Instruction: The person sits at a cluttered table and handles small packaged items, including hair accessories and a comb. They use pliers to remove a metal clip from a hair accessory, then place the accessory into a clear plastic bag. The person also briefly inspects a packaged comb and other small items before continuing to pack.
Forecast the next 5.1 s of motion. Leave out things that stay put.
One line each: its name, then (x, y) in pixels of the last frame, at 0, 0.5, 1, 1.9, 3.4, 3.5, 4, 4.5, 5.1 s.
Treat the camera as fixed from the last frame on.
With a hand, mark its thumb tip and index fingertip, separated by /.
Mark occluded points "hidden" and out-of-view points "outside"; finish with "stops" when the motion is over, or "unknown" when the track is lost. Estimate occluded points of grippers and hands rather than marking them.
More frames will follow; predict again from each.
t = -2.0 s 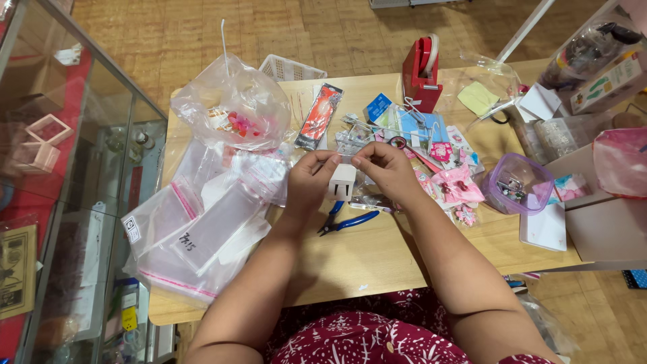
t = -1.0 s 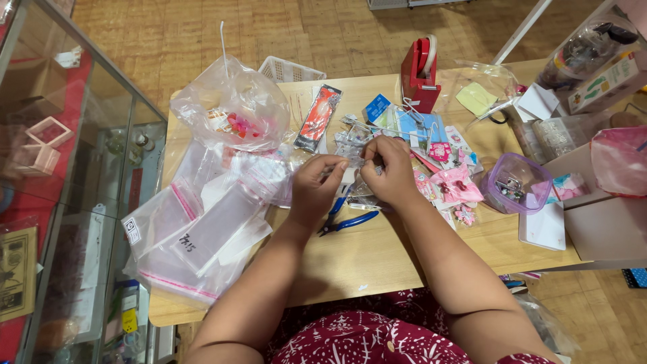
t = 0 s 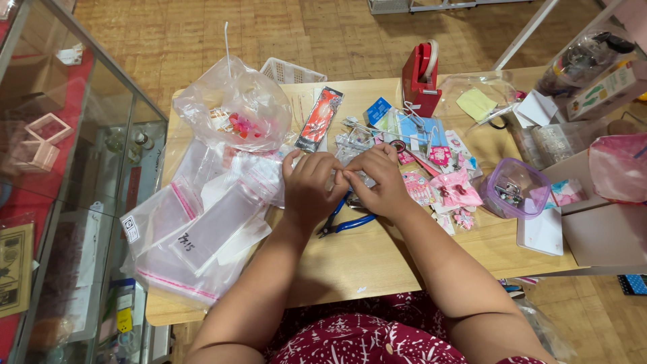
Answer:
small clear packet with accessories on a white card: (342, 180) (343, 175) (357, 176) (346, 165) (350, 178) stops
left hand: (340, 173)/(337, 169) (324, 166)/(323, 163) (344, 174)/(360, 174) (347, 172)/(345, 160) (346, 165)/(350, 163) (344, 166)/(348, 164) (343, 165)/(347, 162) (345, 161)/(348, 159) (343, 159)/(346, 157)
right hand: (346, 176)/(349, 173) (352, 171)/(356, 170) (370, 181)/(368, 178) (361, 160)/(360, 149) (508, 155)/(510, 149) (523, 158)/(522, 151) (499, 187)/(506, 178) (454, 190)/(476, 178) (472, 178)/(480, 167)

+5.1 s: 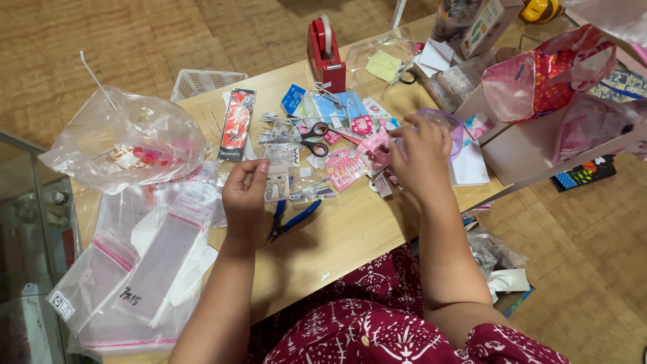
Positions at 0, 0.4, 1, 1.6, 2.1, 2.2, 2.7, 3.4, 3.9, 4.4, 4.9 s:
small clear packet with accessories on a white card: (276, 185) hidden hidden hidden (257, 200) stops
stack of pink and blue floral cards: (476, 126) (471, 126) (435, 127) (272, 184) (275, 184) (276, 183) (280, 184) (267, 189) (268, 187) (355, 190) (433, 191)
left hand: (263, 166)/(266, 163) (282, 177)/(287, 176) (254, 173)/(232, 156) (245, 168)/(277, 163) (249, 168)/(279, 165) (250, 168)/(280, 166) (256, 169)/(282, 169) (234, 173)/(264, 166) (233, 171)/(263, 166) (364, 196)/(367, 183) (437, 175)/(445, 168)
right hand: (392, 148)/(395, 135) (468, 137)/(474, 123) (433, 142)/(441, 139) (275, 211)/(273, 182) (279, 208)/(275, 196) (279, 209)/(274, 197) (284, 211)/(279, 199) (269, 214)/(269, 211) (275, 215)/(265, 207) (401, 177)/(402, 170) (480, 173)/(485, 159)

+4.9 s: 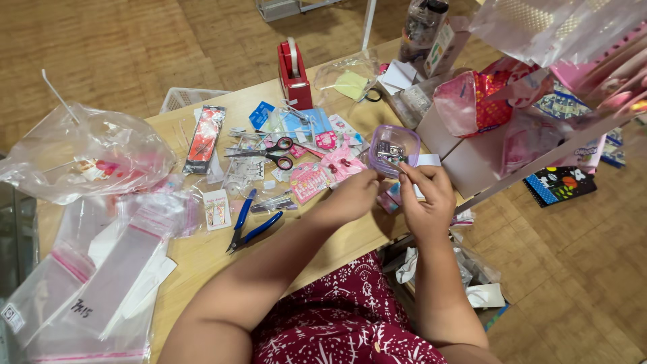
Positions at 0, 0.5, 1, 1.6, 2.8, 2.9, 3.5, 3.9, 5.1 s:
pink and blue floral header card: hidden (319, 182) (266, 200) (251, 196) (233, 182) (218, 181) (220, 179) (220, 176) (225, 183)
header card with white back: hidden hidden hidden (291, 215) (383, 153) stops
left hand: (379, 181)/(388, 175) (326, 191)/(312, 161) (267, 214)/(250, 170) (237, 186)/(258, 173) (225, 181)/(231, 181) (211, 178)/(220, 180) (212, 181)/(217, 177) (198, 176)/(214, 170) (217, 182)/(222, 190)
right hand: (402, 177)/(404, 163) (330, 202)/(324, 183) (285, 208)/(278, 199) (283, 198)/(275, 200) (236, 172)/(231, 163) (224, 176)/(215, 166) (229, 175)/(227, 171) (232, 172)/(231, 166) (230, 175)/(229, 176)

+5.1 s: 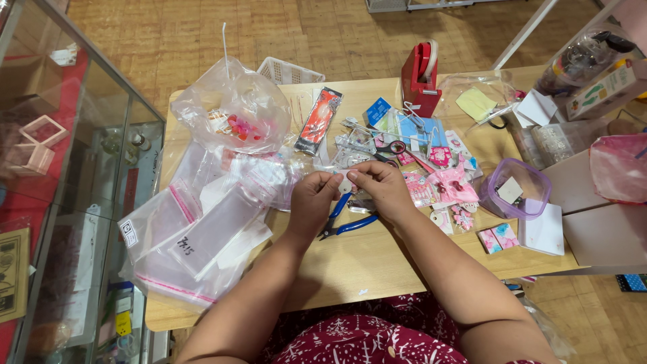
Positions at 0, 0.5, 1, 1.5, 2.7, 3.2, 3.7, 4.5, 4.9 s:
small clear packet with accessories on a white card: (318, 194) (318, 194) (318, 194) (318, 194) (332, 191) (330, 190) (338, 201) stops
pink and blue floral header card: (345, 181) (342, 176) (375, 150) (369, 163) (368, 177) (377, 167) (361, 169) (354, 175) (353, 177)
left hand: (340, 178)/(340, 187) (340, 179)/(336, 188) (308, 163)/(305, 157) (311, 176)/(298, 164) (336, 177)/(335, 169) (328, 170)/(328, 168) (339, 180)/(340, 179) (339, 178)/(338, 178) (337, 176)/(336, 176)
right hand: (352, 174)/(349, 174) (350, 179)/(355, 187) (375, 156)/(377, 154) (377, 153)/(374, 150) (351, 181)/(349, 170) (388, 146)/(372, 151) (365, 163)/(362, 152) (363, 175)/(363, 172) (348, 186)/(352, 167)

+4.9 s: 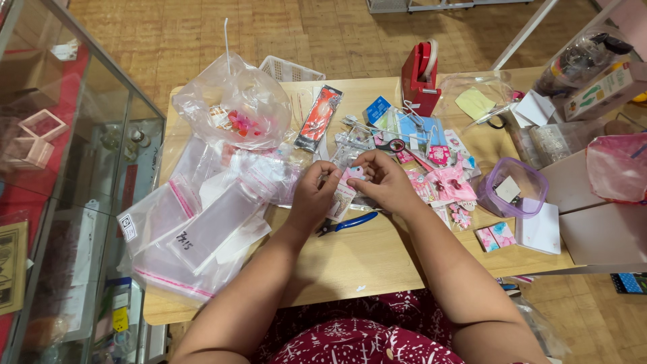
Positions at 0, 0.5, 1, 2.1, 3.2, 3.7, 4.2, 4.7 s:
pink and blue floral header card: (355, 176) (352, 175) (351, 177) (350, 171) (347, 167) stops
right hand: (350, 185)/(354, 166) (352, 182)/(354, 159) (351, 183)/(352, 161) (356, 176)/(357, 160) (362, 170)/(360, 169) stops

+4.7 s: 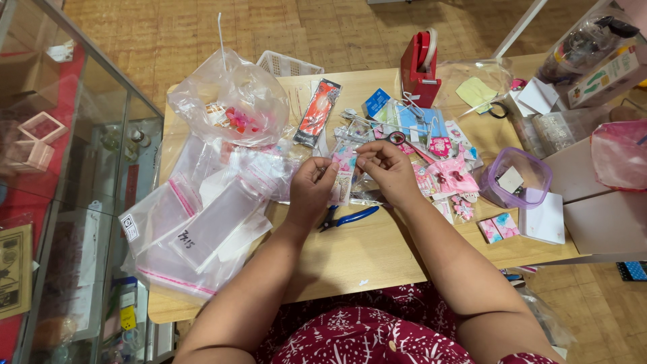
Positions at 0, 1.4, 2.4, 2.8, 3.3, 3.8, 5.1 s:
small clear packet with accessories on a white card: (341, 186) (343, 192) (323, 174) (326, 176) (332, 179) (341, 191) (341, 196)
pink and blue floral header card: (345, 160) (346, 170) (321, 147) (325, 149) (335, 153) (354, 169) (345, 173)
small metal stapler: (368, 198) (368, 198) (368, 198) (365, 198) (411, 165) (375, 153) (366, 154)
left hand: (336, 167)/(336, 167) (336, 166)/(337, 168) (315, 155)/(315, 155) (319, 157)/(319, 157) (328, 161)/(327, 161) (345, 174)/(337, 171) (353, 184)/(340, 164)
right hand: (361, 162)/(360, 152) (352, 168)/(351, 168) (395, 132)/(388, 133) (383, 212)/(380, 183) (430, 177)/(406, 161) (374, 165)/(369, 148) (360, 169)/(360, 159)

